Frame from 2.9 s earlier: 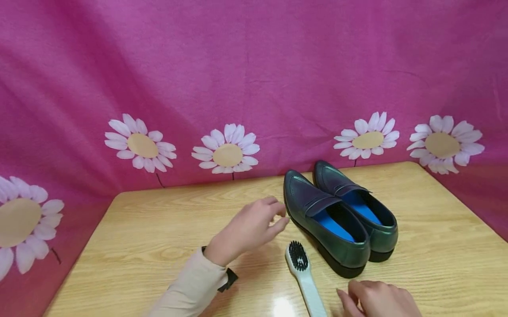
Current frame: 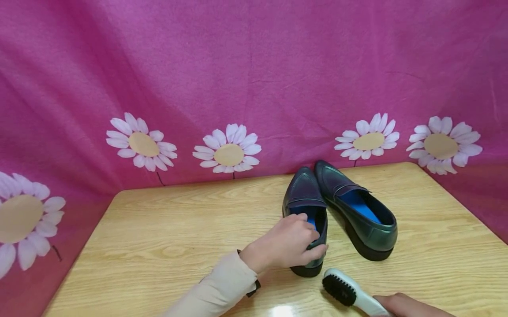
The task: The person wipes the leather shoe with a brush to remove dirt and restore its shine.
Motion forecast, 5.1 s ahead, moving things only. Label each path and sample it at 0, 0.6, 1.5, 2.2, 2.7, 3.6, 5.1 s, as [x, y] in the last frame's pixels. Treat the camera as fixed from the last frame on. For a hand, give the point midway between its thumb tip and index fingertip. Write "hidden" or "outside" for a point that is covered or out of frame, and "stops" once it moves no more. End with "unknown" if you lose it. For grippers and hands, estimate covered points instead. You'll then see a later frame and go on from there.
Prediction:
dark green leather loafer: [305, 216] [301, 214] [260, 236] [263, 242] [280, 246] stops
white shoe brush with orange button: [355, 294] [352, 287] [338, 274] [315, 281] [295, 279] [274, 256] [239, 278]
left hand: [317, 245] [299, 227] [212, 215] [220, 231] [230, 233] stops
right hand: [370, 309] [365, 299] [351, 286] [327, 286] [304, 282] [279, 270] [245, 298]

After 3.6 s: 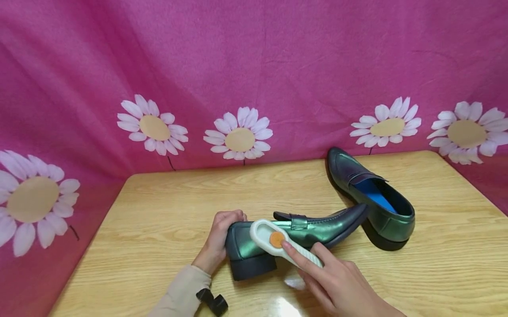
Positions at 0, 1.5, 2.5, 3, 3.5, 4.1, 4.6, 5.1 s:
white shoe brush with orange button: [286, 245] [250, 264] [246, 281] [249, 266] [260, 258] [275, 245] [265, 286] [288, 238]
right hand: [290, 259] [255, 283] [254, 299] [258, 283] [272, 268] [284, 261] [275, 301] [295, 256]

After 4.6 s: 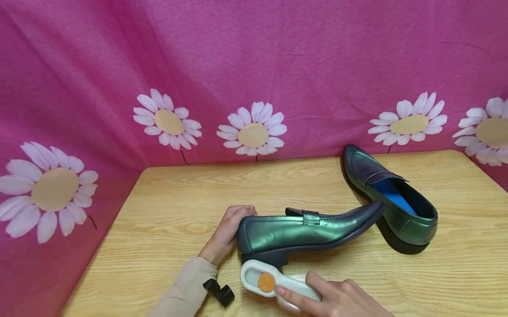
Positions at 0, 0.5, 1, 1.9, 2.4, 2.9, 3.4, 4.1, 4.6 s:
dark green leather loafer: [305, 232] [305, 230] [305, 230] [304, 230] [303, 229] [301, 228] [303, 229] [302, 229] [295, 229]
white shoe brush with orange button: [277, 284] [301, 237] [298, 261] [299, 254] [294, 266] [331, 219] [308, 248] [321, 233] [322, 228]
left hand: [257, 213] [257, 212] [258, 213] [256, 213] [256, 212] [255, 211] [257, 212] [262, 210] [252, 204]
right hand: [288, 301] [308, 256] [306, 281] [307, 271] [306, 277] [335, 238] [318, 262] [329, 249] [330, 245]

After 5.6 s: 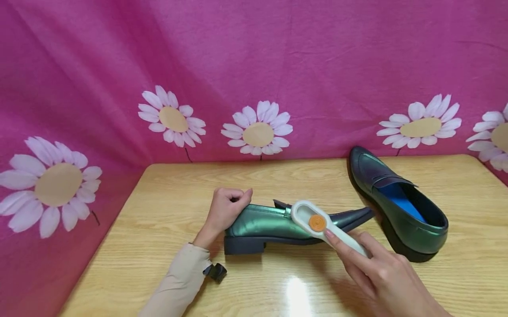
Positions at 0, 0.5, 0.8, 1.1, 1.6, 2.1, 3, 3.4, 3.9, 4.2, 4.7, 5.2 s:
white shoe brush with orange button: [326, 228] [328, 230] [334, 227] [324, 238] [332, 229] [317, 241] [319, 238] [335, 223] [315, 243] [338, 222] [319, 242] [324, 239]
right hand: [331, 246] [335, 247] [338, 245] [331, 254] [336, 245] [323, 258] [325, 258] [339, 242] [325, 260] [342, 239] [328, 257] [330, 255]

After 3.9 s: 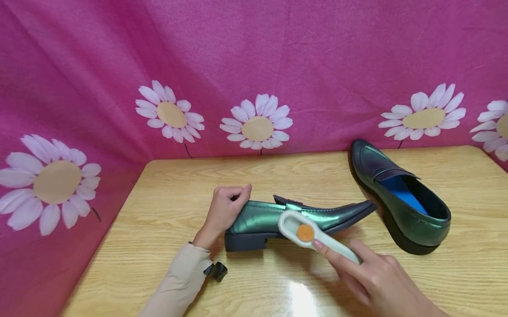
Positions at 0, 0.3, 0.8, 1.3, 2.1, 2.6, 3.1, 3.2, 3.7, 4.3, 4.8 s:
dark green leather loafer: [292, 220] [292, 221] [288, 220] [281, 222] [277, 221] stops
white shoe brush with orange button: [315, 238] [338, 216] [319, 237] [324, 233] [316, 244] [339, 218] [328, 230] [338, 220] [332, 227] [366, 213] [351, 215]
left hand: [247, 197] [247, 196] [243, 195] [238, 195] [233, 193] stops
right hand: [325, 255] [342, 234] [327, 251] [330, 250] [323, 260] [341, 236] [331, 245] [342, 239] [338, 244] [365, 229] [349, 232]

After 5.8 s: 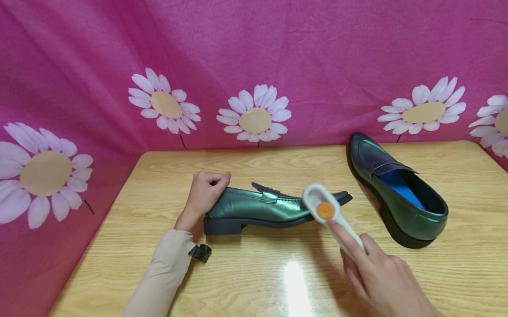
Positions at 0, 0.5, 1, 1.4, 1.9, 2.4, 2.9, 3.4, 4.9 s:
dark green leather loafer: [271, 209] [270, 209] [272, 211] [274, 215] [273, 214] [274, 216] [274, 219] [280, 226] [279, 222]
white shoe brush with orange button: [333, 219] [314, 232] [318, 227] [282, 257] [289, 244] [359, 212] [360, 225] [370, 222] [364, 231]
left hand: [230, 183] [229, 184] [229, 186] [231, 188] [229, 190] [229, 191] [230, 192] [235, 214] [220, 195]
right hand: [334, 238] [318, 248] [317, 249] [289, 277] [294, 267] [355, 231] [358, 241] [366, 237] [367, 241]

